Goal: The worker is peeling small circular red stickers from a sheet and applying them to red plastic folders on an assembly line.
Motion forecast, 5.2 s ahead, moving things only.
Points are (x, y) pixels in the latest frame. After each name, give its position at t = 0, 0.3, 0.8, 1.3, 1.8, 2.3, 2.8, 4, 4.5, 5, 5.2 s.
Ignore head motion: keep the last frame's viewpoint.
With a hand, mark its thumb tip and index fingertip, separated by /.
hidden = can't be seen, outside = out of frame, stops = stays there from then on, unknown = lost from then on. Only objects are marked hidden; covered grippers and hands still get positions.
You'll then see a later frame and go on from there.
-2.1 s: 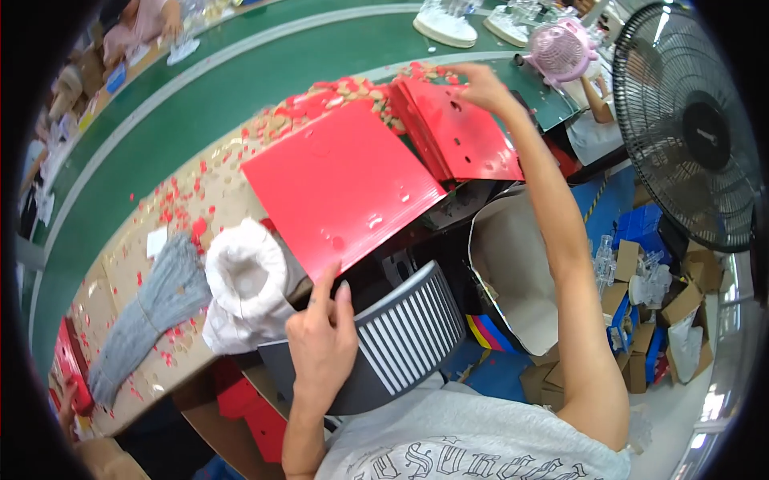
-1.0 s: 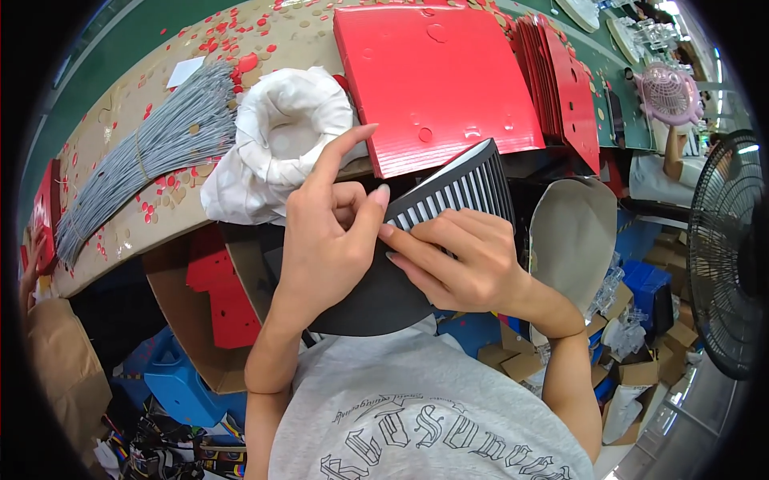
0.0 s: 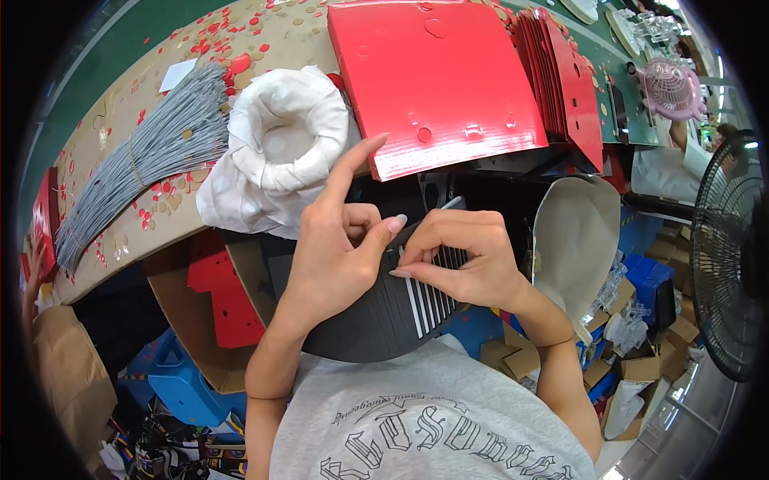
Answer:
black adhesive pad sheet: (375, 294) (377, 291) (391, 296) (394, 288) (388, 282) (379, 271) (382, 262) (388, 265) (407, 278) (405, 282) (403, 291)
glossy red folder: (433, 82) (433, 82) (433, 82) (433, 82) (433, 82) (433, 82) (433, 82) (457, 57) (587, 61) (559, 91) (563, 98)
small black sticker: hidden (389, 244) (397, 173) (404, 111) (406, 116) (405, 110) (405, 110) (417, 99) (575, 60) (546, 88) hidden
left hand: (392, 225)/(379, 144) (383, 215)/(371, 139) (398, 204)/(383, 133) (416, 208)/(418, 143) (411, 206)/(414, 145) (399, 197)/(419, 138) (389, 193)/(418, 139) (402, 197)/(420, 141) (405, 209)/(422, 181) (399, 203)/(413, 184) (403, 209)/(416, 187)
right hand: (402, 274)/(401, 255) (400, 257)/(395, 244) (422, 221)/(433, 211) (405, 104)/(410, 99) (409, 108)/(413, 103) (427, 59)/(433, 36) (438, 19)/outside outside (606, 25)/(608, 8) (568, 60)/(560, 39) (576, 63)/(574, 42)

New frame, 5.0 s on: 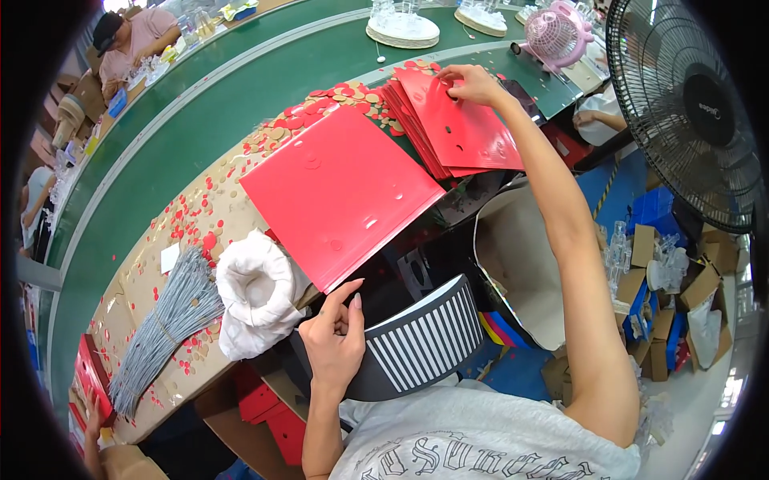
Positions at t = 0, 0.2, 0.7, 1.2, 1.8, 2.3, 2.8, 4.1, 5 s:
black adhesive pad sheet: (384, 354) (386, 361) (363, 357) (365, 362) (373, 360) (380, 364) (364, 356) (353, 351) (353, 348)
left hand: (355, 299)/(357, 281) (360, 302)/(361, 282) (338, 285)/(334, 270) (349, 292)/(340, 269) (351, 297)/(338, 268) (377, 299)/(358, 250) (363, 288)/(336, 241) (355, 296)/(340, 244) (352, 293)/(340, 240)
right hand: (452, 91)/(437, 78) (458, 89)/(447, 72) (396, 352)/(373, 338) (386, 345)/(380, 333) (388, 349)/(381, 338) (335, 220)/(337, 209) (323, 219)/(326, 212) (322, 149)/(311, 136) (317, 133)/(298, 109)

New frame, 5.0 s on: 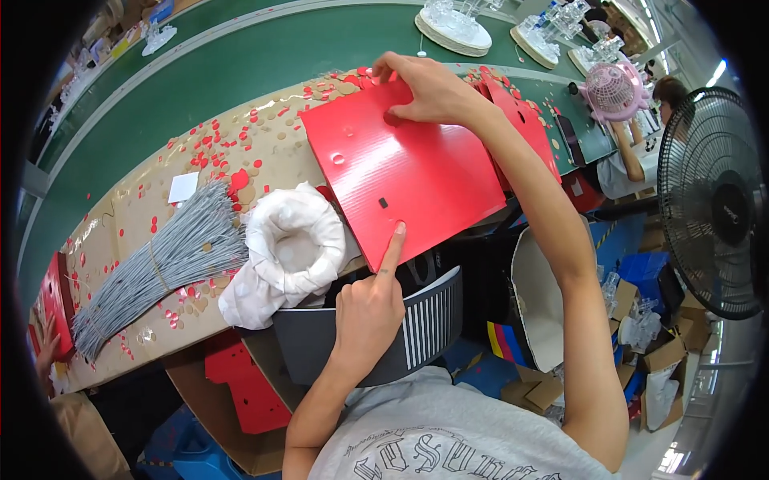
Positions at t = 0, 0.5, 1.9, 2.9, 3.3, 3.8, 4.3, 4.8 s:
black adhesive pad sheet: (379, 336) (384, 338) (386, 360) (388, 354) (388, 349) (373, 341) (373, 343) (376, 336)
glossy red folder: (402, 170) (399, 165) (528, 143) stops
left hand: (386, 279)/(396, 223) (384, 280)/(395, 226) (359, 277)/(359, 257) (359, 285)/(352, 255) (392, 279)/(385, 231) (392, 289)/(399, 230) (391, 290)/(398, 232) (393, 284)/(399, 231)
right hand: (392, 106)/(380, 75) (397, 91)/(392, 66) (416, 360)/(398, 347) (398, 359)/(400, 349) (441, 272)/(446, 264) (389, 204)/(390, 194) (397, 175)/(394, 150) (399, 152)/(389, 131)

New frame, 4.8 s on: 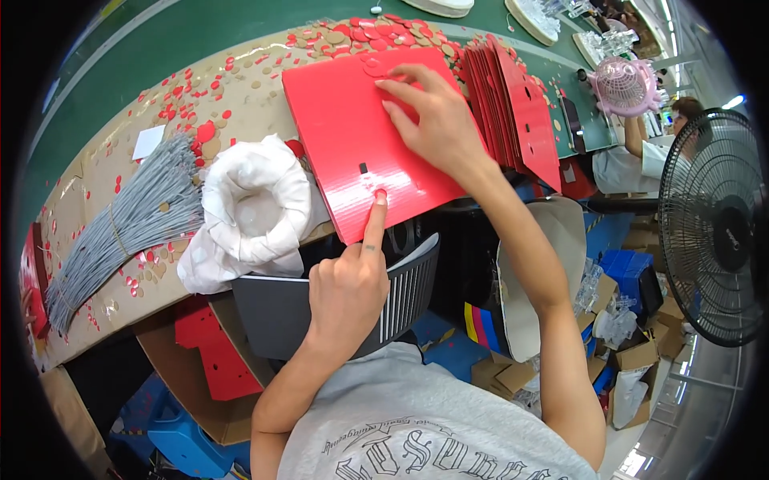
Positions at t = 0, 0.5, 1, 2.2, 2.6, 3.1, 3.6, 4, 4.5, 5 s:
black adhesive pad sheet: (342, 312) (342, 312) (342, 311) (388, 331) (391, 340) (351, 329) (350, 326) (360, 319) stops
glossy red folder: (379, 138) (379, 138) (379, 138) (534, 116) (526, 122) (535, 119) stops
small black sticker: (363, 168) (363, 168) (363, 168) (525, 113) (518, 123) hidden hidden hidden hidden hidden
left hand: (366, 253)/(378, 195) (369, 253)/(381, 195) (373, 252)/(383, 196) (404, 266)/(425, 230) (392, 268)/(406, 228) (332, 238)/(328, 197) (335, 237)/(328, 200) (348, 233)/(344, 191) (384, 248)/(373, 198) (379, 245)/(379, 200)
right hand: (387, 107)/(379, 83) (390, 85)/(383, 65) (392, 73)/(377, 45) (537, 78)/(534, 68) (530, 85)/(528, 70) (381, 332)/(365, 321) (372, 331)/(369, 319) (381, 333)/(383, 323) (381, 164)/(383, 157) (362, 164)/(365, 156)

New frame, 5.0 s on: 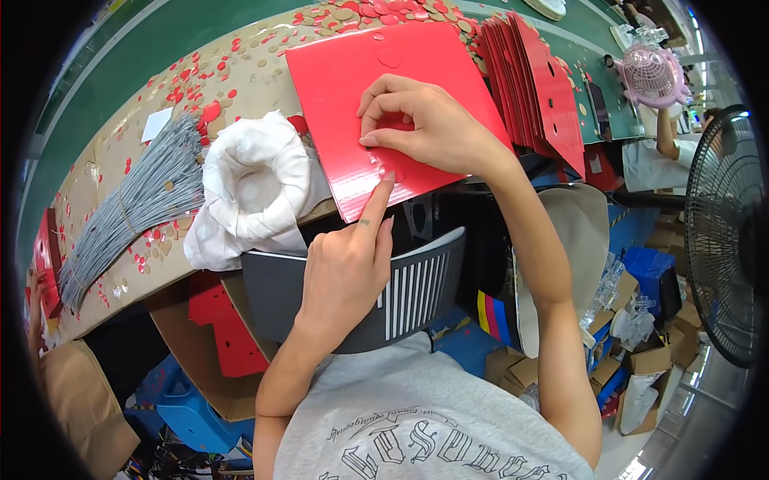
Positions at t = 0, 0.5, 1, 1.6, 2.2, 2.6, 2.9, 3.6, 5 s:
black adhesive pad sheet: (363, 302) (358, 298) (352, 296) (351, 292) (350, 290) (357, 301) (384, 332) (380, 319) (357, 318)
glossy red folder: (390, 110) (390, 110) (390, 110) (390, 110) (409, 104) (385, 86) (561, 13) (541, 101) (559, 100)
small black sticker: (367, 146) (370, 144) (370, 144) (370, 144) (370, 142) (364, 145) outside (542, 98) hidden
left hand: (386, 225)/(386, 177) (383, 223)/(394, 172) (377, 225)/(385, 170) (374, 222)/(386, 169) (378, 217)/(384, 165) (380, 225)/(384, 169) (381, 251)/(395, 207) (373, 234)/(376, 203) (344, 224)/(338, 191)
right hand: (369, 140)/(373, 132) (396, 89)/(401, 64) (394, 77)/(388, 59) (396, 57)/(391, 44) (405, 48)/(396, 16) (395, 1)/outside outside (549, 63)/(545, 39) (381, 334)/(383, 325)

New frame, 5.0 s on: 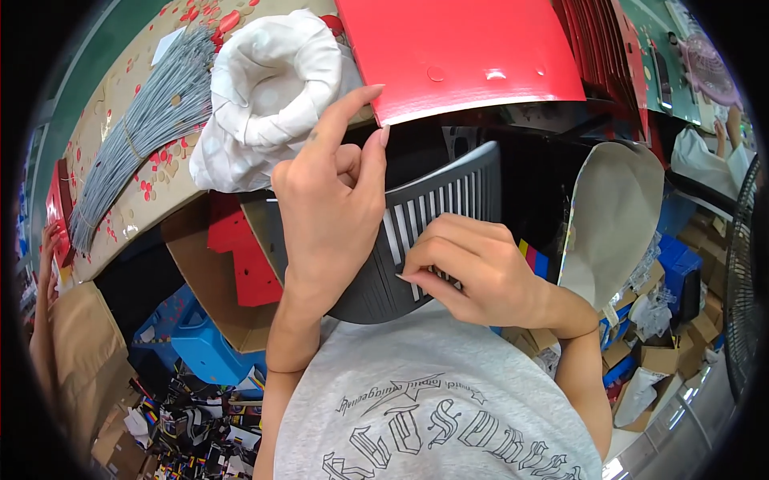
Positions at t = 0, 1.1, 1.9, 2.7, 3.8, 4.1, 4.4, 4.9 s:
black adhesive pad sheet: (384, 252) (399, 246) (391, 233) (390, 229) (396, 217) (400, 217) (396, 221) (434, 266)
glossy red folder: (457, 48) (457, 48) (457, 48) (457, 48) (457, 48) (463, 20) (448, 3) (666, 9)
small black sticker: hidden (412, 55) (415, 54) (420, 50) (420, 50) (421, 47) (416, 36) hidden
left hand: (378, 137)/(374, 97) (420, 154)/(429, 83) (405, 154)/(430, 84) (410, 147)/(435, 81) (410, 140)/(432, 77) (413, 138)/(435, 76) (409, 140)/(431, 75) (419, 172)/(441, 113)
right hand: (410, 273)/(414, 264) (418, 40)/(424, 32) (421, 25)/(417, 1) outside outside outside outside unknown

